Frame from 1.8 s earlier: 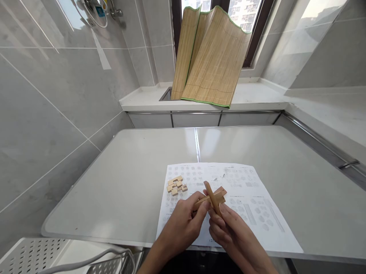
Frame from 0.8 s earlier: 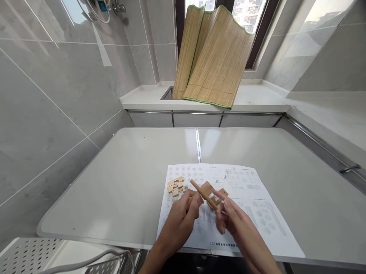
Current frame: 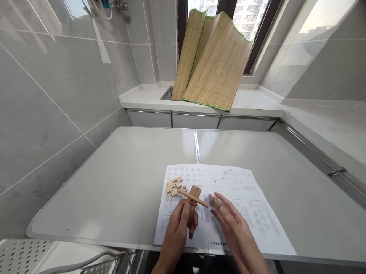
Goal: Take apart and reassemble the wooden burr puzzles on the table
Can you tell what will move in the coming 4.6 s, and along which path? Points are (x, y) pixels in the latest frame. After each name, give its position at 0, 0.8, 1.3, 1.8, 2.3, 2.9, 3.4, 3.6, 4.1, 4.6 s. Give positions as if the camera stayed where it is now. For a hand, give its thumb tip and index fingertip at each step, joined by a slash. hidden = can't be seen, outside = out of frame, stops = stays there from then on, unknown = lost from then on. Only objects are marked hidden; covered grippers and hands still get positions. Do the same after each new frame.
dark wooden burr puzzle with flat slotted pieces: (194, 199) (208, 204) (211, 209) (215, 218) (217, 212) (217, 208) (254, 176) (250, 174) (248, 171) (248, 171)
light wooden burr puzzle with notched blocks: (176, 186) (176, 186) (176, 186) (176, 186) (176, 186) (176, 186) (175, 187) (175, 188) (177, 193) (187, 201)
left hand: (190, 200)/(196, 209) (201, 209)/(206, 220) (202, 214)/(207, 221) (209, 222)/(216, 223) (210, 225)/(208, 238) (211, 219)/(205, 236) (174, 193)/(173, 191) (176, 195)/(170, 180) (182, 203)/(175, 184) (187, 214)/(185, 194)
right hand: (223, 203)/(217, 193) (233, 220)/(217, 200) (238, 235)/(220, 200) (223, 241)/(217, 207) (224, 220)/(216, 201) (227, 209)/(214, 199) (247, 176)/(251, 172) (242, 175)/(251, 171) (248, 174)/(261, 167) (200, 209)/(196, 198)

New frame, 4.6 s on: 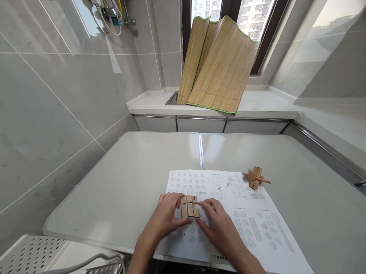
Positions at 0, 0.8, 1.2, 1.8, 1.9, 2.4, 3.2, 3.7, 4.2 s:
light wooden burr puzzle with notched blocks: (190, 207) (190, 216) (190, 216) (189, 215) (187, 213) (179, 206) (196, 220) (212, 245) (217, 257)
left hand: (189, 222)/(187, 200) (196, 233)/(191, 203) (197, 243)/(191, 209) (189, 221)/(189, 206) (184, 216)/(187, 204) (173, 206)/(177, 197) (204, 243)/(199, 206) outside/(219, 226) outside/(221, 232)
right hand: (202, 217)/(198, 205) (203, 220)/(195, 213) (199, 217)/(195, 214) (196, 208)/(192, 210) (197, 206)/(193, 207) (188, 212)/(190, 210) (208, 226)/(200, 217) (227, 254)/(216, 241) (236, 270)/(225, 252)

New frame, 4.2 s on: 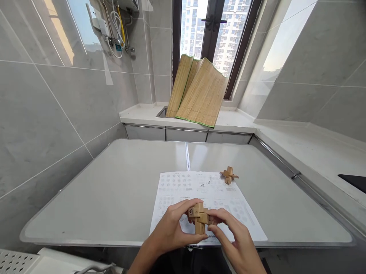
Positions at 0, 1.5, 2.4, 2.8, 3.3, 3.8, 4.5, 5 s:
light wooden burr puzzle with notched blocks: (201, 218) (236, 190) stops
left hand: (206, 237)/(203, 204) (159, 205)/(160, 202) (165, 204)/(163, 205) (165, 204)/(163, 205) (164, 206)/(163, 207) (163, 209)/(163, 209) stops
right hand: (213, 223)/(206, 215) (241, 193)/(242, 203) (229, 203)/(231, 216) (230, 203)/(231, 216) (229, 203)/(231, 216) (229, 204)/(230, 216) (228, 205)/(230, 216) (234, 196)/(235, 206)

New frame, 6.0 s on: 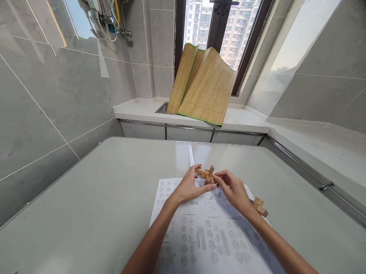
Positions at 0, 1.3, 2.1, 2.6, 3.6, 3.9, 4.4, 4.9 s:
dark wooden burr puzzle with flat slotted pieces: (207, 176) (198, 181) (199, 183) (194, 180) (197, 184) (197, 185) (201, 187) (202, 193)
left hand: (213, 186)/(202, 167) (203, 198)/(200, 174) (199, 190)/(197, 173) (197, 184)/(188, 166) (206, 201)/(196, 176) (206, 201)/(196, 177) (210, 211)/(202, 177) (202, 192)/(211, 193)
right hand: (216, 176)/(215, 179) (205, 182)/(201, 183) (201, 196)/(202, 172) (197, 203)/(197, 179) (206, 182)/(205, 186) (206, 182)/(204, 186) (209, 180)/(207, 182) (210, 177)/(209, 180)

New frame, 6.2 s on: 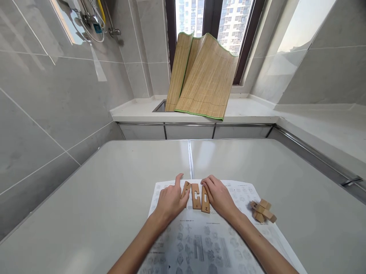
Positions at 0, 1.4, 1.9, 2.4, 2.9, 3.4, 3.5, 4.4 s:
dark wooden burr puzzle with flat slotted pieces: (196, 196) (180, 195) (166, 193) (154, 194) (161, 191) stops
light wooden burr puzzle with notched blocks: (263, 211) (263, 211) (263, 211) (263, 211) (259, 207) (210, 189) (201, 187) (203, 199)
left hand: (187, 190)/(182, 176) (191, 207)/(185, 184) (173, 204)/(167, 179) (171, 174)/(181, 174) (221, 183)/(224, 187) (206, 193)/(203, 182) (205, 194)/(203, 181) (212, 216)/(204, 191)
right hand: (205, 184)/(202, 189) (204, 185)/(202, 188) (204, 190)/(201, 186) (282, 221)/(275, 209) (267, 211)/(270, 207) (219, 192)/(218, 193) (209, 192)/(209, 191) (207, 205)/(207, 203)

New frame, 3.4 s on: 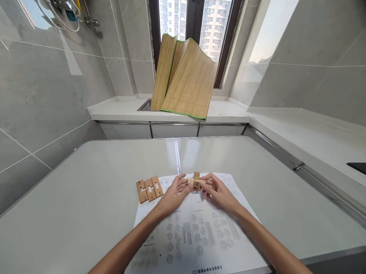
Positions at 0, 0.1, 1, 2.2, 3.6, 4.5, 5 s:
light wooden burr puzzle with notched blocks: (196, 182) (188, 181) (190, 193) (192, 184) (187, 192) (188, 196) (185, 198)
left hand: (192, 185)/(190, 177) (191, 186)/(189, 176) (198, 205)/(191, 184) (197, 204)/(190, 185) (179, 198)/(175, 201) (193, 213)/(188, 183) (190, 209)/(187, 185)
right hand: (203, 183)/(203, 184) (195, 184)/(195, 184) (194, 196)/(193, 195) (201, 178)/(200, 178) (200, 193)/(205, 193) (198, 204)/(202, 204) (195, 206)/(201, 205)

